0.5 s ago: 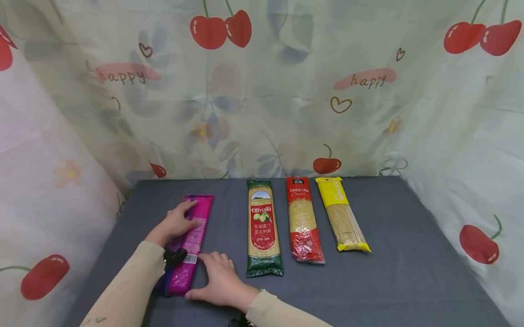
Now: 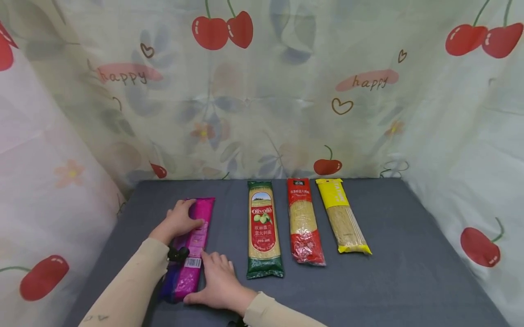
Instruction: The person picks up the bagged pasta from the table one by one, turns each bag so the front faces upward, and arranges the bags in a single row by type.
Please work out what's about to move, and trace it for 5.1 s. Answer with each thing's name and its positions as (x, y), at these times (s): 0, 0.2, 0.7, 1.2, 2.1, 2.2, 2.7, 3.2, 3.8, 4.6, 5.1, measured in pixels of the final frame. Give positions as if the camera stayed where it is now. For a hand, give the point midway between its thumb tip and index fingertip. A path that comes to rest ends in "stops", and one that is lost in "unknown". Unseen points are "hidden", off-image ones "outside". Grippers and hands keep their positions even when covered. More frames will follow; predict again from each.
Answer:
purple and magenta spaghetti bag: (189, 250) (190, 249) (189, 250) (190, 247) (207, 234) (207, 234) (210, 231) (216, 219) (209, 213) (209, 218) (212, 224)
left hand: (202, 207) (202, 201) (198, 202) (198, 196) (198, 181) (199, 181) (204, 182) (211, 185) (206, 192) stops
right hand: (194, 269) (195, 269) (196, 268) (200, 267) (218, 253) (218, 253) (221, 250) (225, 237) (223, 240) (218, 249) (231, 238)

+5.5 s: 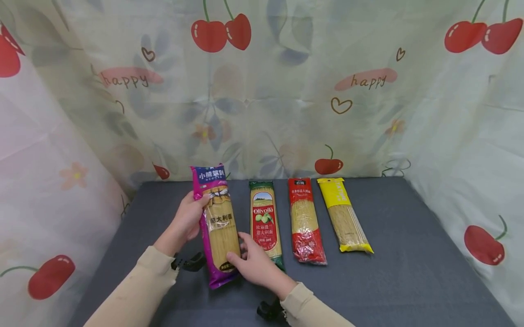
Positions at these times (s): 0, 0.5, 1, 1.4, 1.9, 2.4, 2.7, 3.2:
left hand: (209, 189) (216, 194) (220, 209) (216, 212) (215, 208) (213, 210) (212, 217) (212, 219)
right hand: (233, 240) (229, 247) (231, 244) (231, 241) (228, 240) (227, 243) (227, 247) (225, 249)

